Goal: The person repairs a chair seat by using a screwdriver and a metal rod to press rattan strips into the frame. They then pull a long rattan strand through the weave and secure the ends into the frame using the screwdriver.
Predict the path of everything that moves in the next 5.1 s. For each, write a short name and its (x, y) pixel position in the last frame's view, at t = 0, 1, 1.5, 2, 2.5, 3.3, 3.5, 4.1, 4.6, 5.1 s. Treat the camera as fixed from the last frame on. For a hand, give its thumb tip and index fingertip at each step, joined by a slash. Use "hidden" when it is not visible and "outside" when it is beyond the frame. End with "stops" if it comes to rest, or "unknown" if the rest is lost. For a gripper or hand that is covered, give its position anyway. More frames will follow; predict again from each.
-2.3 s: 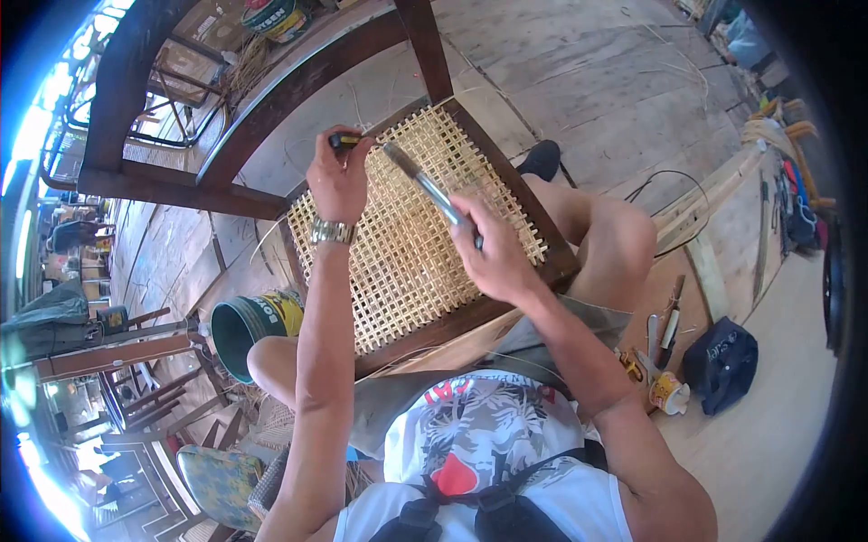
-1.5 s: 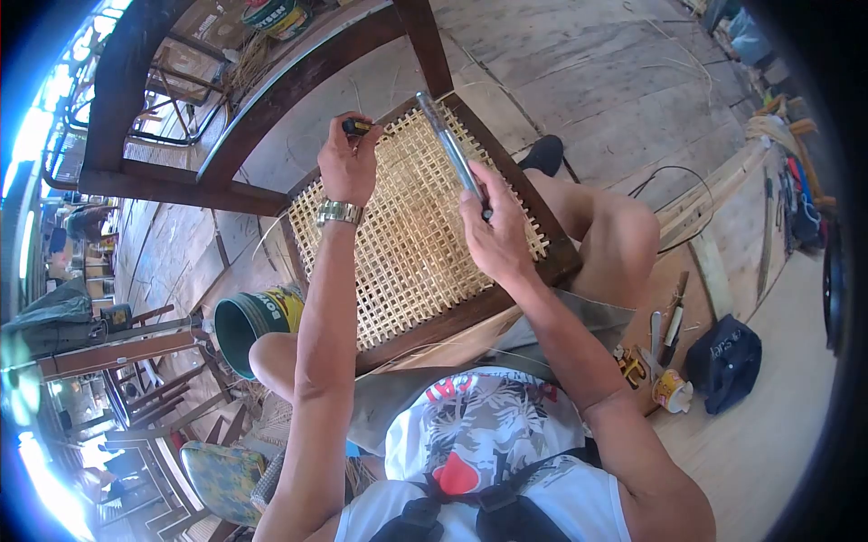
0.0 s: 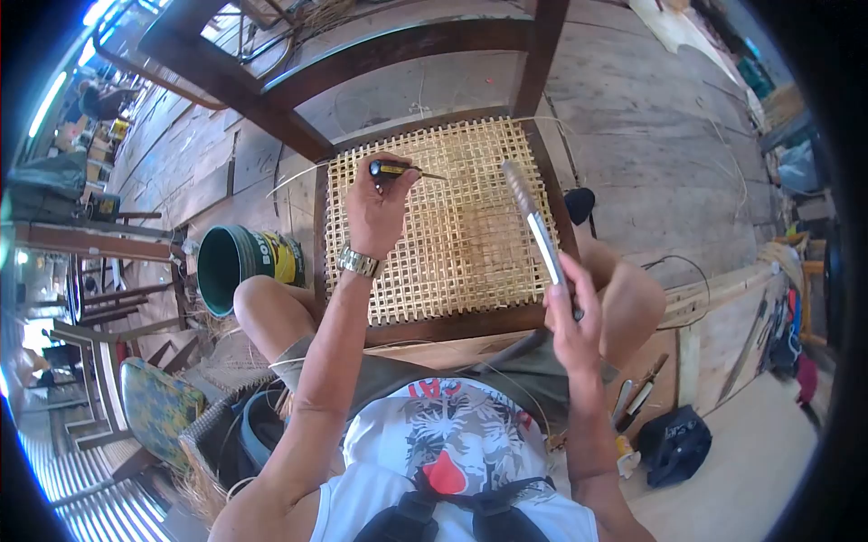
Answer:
wooden chair with woven cane seat: (441, 224) (441, 224) (441, 224) (441, 224) (441, 224) (441, 224) (441, 224) (446, 235) (464, 193) (456, 151)
black and yellow screwdriver: (401, 171) (433, 125) (433, 117) (316, 219) (510, 343) (638, 386) (634, 387) (644, 382) (641, 388) (704, 281)
metal rod: (540, 237) (467, 226) (462, 217) (641, 256) (490, 294) (637, 402) (636, 400) (636, 399) (645, 403) (688, 294)
left hand: (414, 173)/(399, 161) (452, 130)/(436, 117) (451, 124)/(436, 110) (301, 198)/(306, 204) (521, 368)/(521, 330) (461, 226)/(446, 184) (461, 247)/(448, 203) (326, 222)/(311, 227) (351, 151)/(339, 168) (346, 143)/(297, 147)
right hand: (553, 288)/(557, 257) (476, 249)/(478, 219) (470, 238)/(472, 210) (641, 304)/(647, 276) (537, 371)/(531, 350) (605, 417)/(610, 414) (602, 411)/(607, 407) (605, 415)/(607, 412) (626, 410)/(626, 409) (678, 304)/(679, 299)

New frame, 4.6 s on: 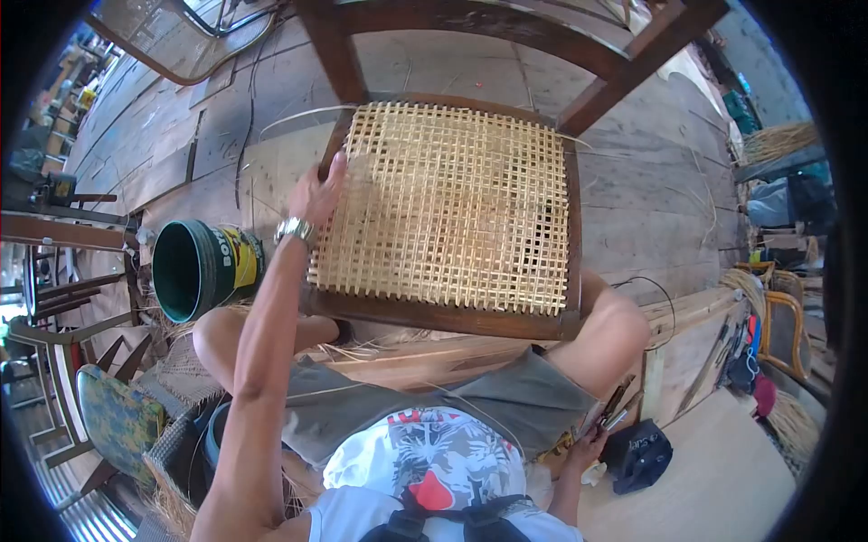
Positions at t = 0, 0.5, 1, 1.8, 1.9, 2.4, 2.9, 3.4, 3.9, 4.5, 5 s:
wooden chair with woven cane seat: (450, 206) (455, 166) (453, 166) (401, 186) stops
black and yellow screwdriver: (610, 406) (685, 324) (677, 208) (677, 200) (667, 195) (640, 190) (658, 204) (663, 205) (653, 191) (642, 176) (651, 182)
metal rod: (613, 420) (669, 334) (671, 226) (649, 212) (646, 210) (633, 203) (650, 214) (654, 215) (645, 202) (634, 188) (641, 194)
blue brush: (270, 438) (270, 438) (270, 438) (270, 438) (270, 438) (269, 435) (185, 388) (483, 241) (523, 229) (463, 135) (417, 80)
left hand: (341, 155)/(321, 170) (344, 148)/(283, 146) (434, 246)/(425, 245) (319, 267)/(313, 260) (266, 328)/(225, 303) (296, 435)/(271, 421) (189, 402)/(171, 392) (466, 265)/(490, 253) (505, 252)/(513, 251) (460, 156)/(474, 151) (410, 83)/(420, 77)
right hand: (596, 426)/(595, 425) (659, 343)/(659, 336) (663, 239)/(664, 232) (671, 229)/(670, 230) (661, 218)/(660, 219) (635, 210)/(629, 209) (648, 220)/(644, 221) (652, 222)/(647, 219) (645, 211)/(640, 209) (637, 196)/(632, 193) (643, 203)/(639, 203)

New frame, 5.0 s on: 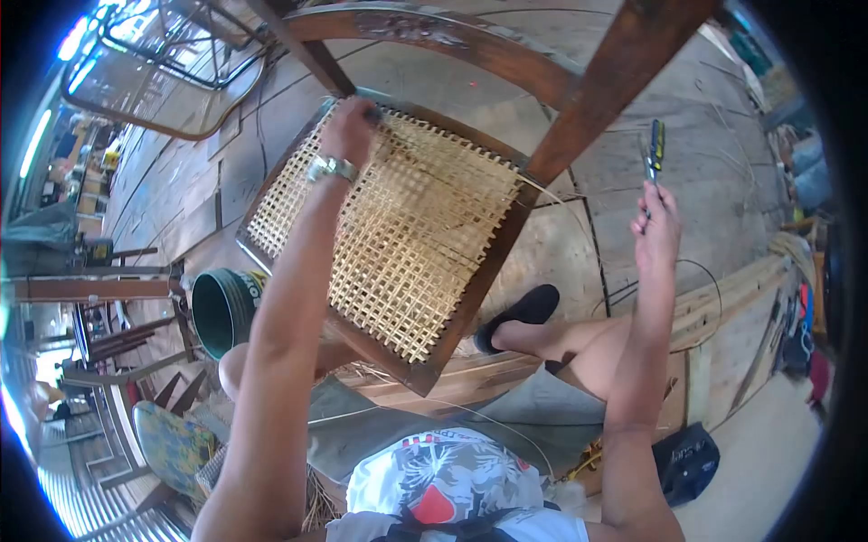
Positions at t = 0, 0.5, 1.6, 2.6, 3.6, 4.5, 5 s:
wooden chair with woven cane seat: (393, 228) (393, 228) (393, 228) (393, 228) (399, 207) (397, 204) (383, 203)
black and yellow screwdriver: (655, 156) (656, 169) (616, 331) (240, 322) (227, 234) (261, 195) (265, 183)
metal rod: (647, 173) hidden (628, 293) (640, 199) (639, 108) hidden hidden
blue brush: (366, 111) (383, 339) hidden hidden hidden hidden hidden
long rattan strand: (567, 207) (567, 207) (567, 207) (567, 207) (567, 207) (567, 207) (541, 129)
left hand: (364, 115)/(373, 105) (363, 358)/(379, 357) (360, 406)/(329, 364) (220, 312)/(242, 313) (237, 227)/(238, 245) (270, 188)/(264, 202) (271, 175)/(264, 193)
right hand: (650, 184)/(646, 184) (649, 193)/(647, 191) (597, 362)/(598, 349) (612, 242)/(612, 221) (645, 147)/(644, 128) (642, 380)/(662, 366) (542, 132)/(547, 124)

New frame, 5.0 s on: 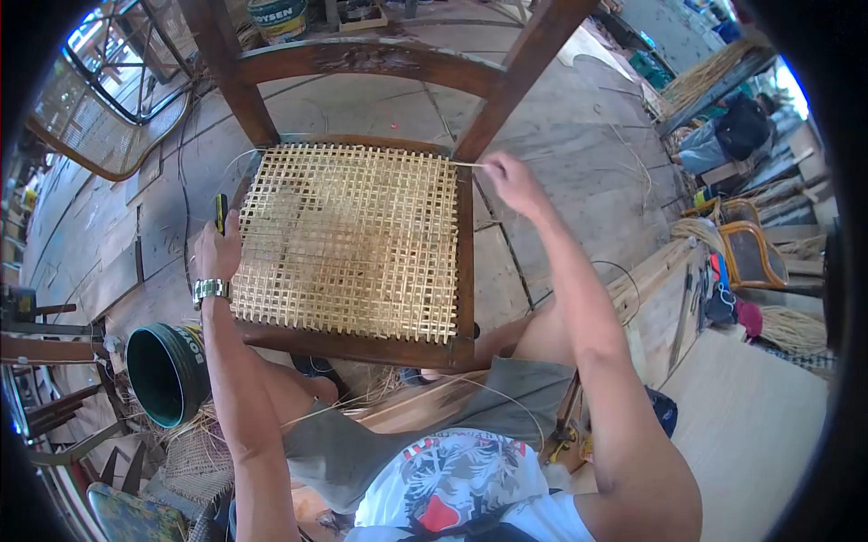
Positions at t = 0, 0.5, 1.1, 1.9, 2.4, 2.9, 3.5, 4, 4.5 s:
black and yellow screwdriver: (221, 220) (265, 200) (359, 256) (345, 248) stops
long rattan strand: (480, 165) (550, 174) (510, 135) (485, 154) (462, 145) (447, 154) (457, 150) (468, 124) (469, 123)
left hand: (233, 209)/(218, 231) (276, 205)/(256, 207) (377, 275)/(357, 231) (467, 170)/(452, 164) (443, 152)/(442, 153) stops
right hand: (486, 168)/(487, 160) (623, 202)/(617, 190) (490, 163)/(493, 163) (502, 151)/(504, 147) (497, 149)/(498, 148) (475, 153)/(475, 150) (466, 164)/(463, 153) (458, 158)/(460, 157) (460, 165)/(462, 161)

